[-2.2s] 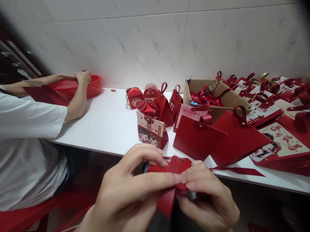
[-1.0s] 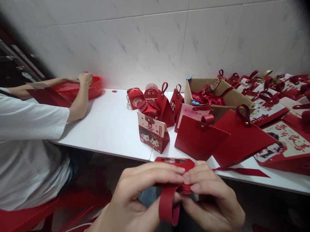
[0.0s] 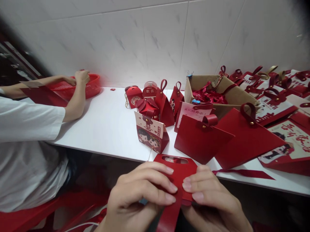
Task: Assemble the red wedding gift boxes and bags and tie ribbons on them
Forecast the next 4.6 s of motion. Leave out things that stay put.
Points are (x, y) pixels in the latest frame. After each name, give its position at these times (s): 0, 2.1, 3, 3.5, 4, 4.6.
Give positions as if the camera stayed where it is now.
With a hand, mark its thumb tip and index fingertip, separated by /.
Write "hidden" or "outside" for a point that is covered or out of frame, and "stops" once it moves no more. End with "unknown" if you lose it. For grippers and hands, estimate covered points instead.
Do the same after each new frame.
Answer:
red gift bag with loop handle: (175, 174) outside hidden hidden hidden hidden
red gift bag with loop handle: (201, 139) (201, 139) (201, 139) (201, 139) (201, 139) (190, 136)
left hand: (169, 196)/(175, 207) (291, 220)/(289, 213) (252, 204)/(251, 197) (250, 209)/(242, 188) (249, 221)/(251, 199) (246, 222)/(258, 222)
right hand: (185, 196)/(194, 201) outside unknown

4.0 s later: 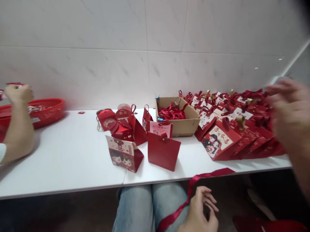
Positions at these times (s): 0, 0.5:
red gift bag with loop handle: outside (285, 137)
left hand: (213, 214)/(210, 193) (211, 216)/(218, 211)
right hand: (268, 98)/(278, 81) (161, 156)/(167, 140)

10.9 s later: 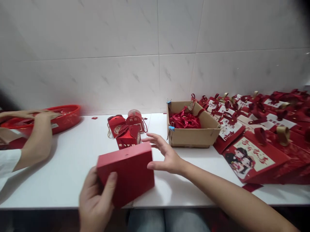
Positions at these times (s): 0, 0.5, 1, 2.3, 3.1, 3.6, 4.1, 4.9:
red gift bag with punched top: (127, 174) (172, 156) (175, 157) (170, 162) (188, 170) (192, 169) (191, 169) (183, 163)
left hand: (124, 168)/(120, 163) (162, 144)/(159, 141) (163, 141)/(159, 143) (163, 152)/(158, 149) (177, 160)/(177, 154) (182, 155)/(182, 155) (181, 155)/(182, 152) (174, 149)/(174, 140)
right hand: (145, 164)/(146, 137) (175, 144)/(177, 133) (179, 141)/(181, 141) (191, 123)/(193, 133) (196, 143)/(191, 145) (199, 127)/(195, 130) (192, 110)/(195, 108) (229, 91)/(237, 88)

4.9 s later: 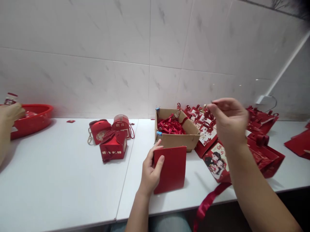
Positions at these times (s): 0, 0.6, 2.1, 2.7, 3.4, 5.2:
red gift bag with punched top: (170, 169) (161, 174) (160, 167) (159, 169) (161, 173) (169, 165)
red handle strap: hidden hidden (168, 201) (168, 188) (168, 176) (172, 166)
small gold fastener: (205, 106) (166, 164) hidden hidden hidden hidden
left hand: (163, 156)/(163, 147) (159, 165)/(160, 161) (163, 184)/(166, 186) (164, 210)/(168, 224) (160, 166)/(149, 149) (163, 164)/(155, 155)
right hand: (207, 107)/(212, 105) (169, 166)/(164, 164) (169, 188)/(166, 190) (165, 215)/outside (172, 168)/(173, 170) (174, 151)/(176, 150)

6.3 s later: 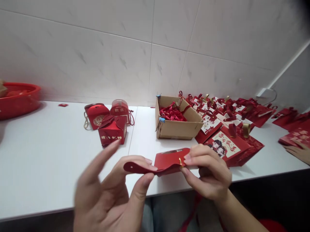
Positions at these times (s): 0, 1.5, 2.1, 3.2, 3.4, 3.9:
red gift bag with punched top: (172, 161) (168, 165) (171, 160) (172, 166) (172, 177) (175, 176)
red handle strap: (150, 169) (165, 179) (179, 187) (175, 168) (173, 166) (172, 162)
small gold fastener: (181, 164) (174, 172) hidden hidden hidden hidden
left hand: (146, 166)/(116, 145) (167, 169)/(175, 165) (173, 178)/(182, 176) (169, 159)/(175, 157) (169, 157)/(163, 151) (172, 158)/(163, 144)
right hand: (184, 169)/(186, 165) (180, 178)/(179, 178) (186, 170)/(185, 175) (180, 159)/(176, 159) (177, 159)/(174, 160) (179, 185)/(182, 156)

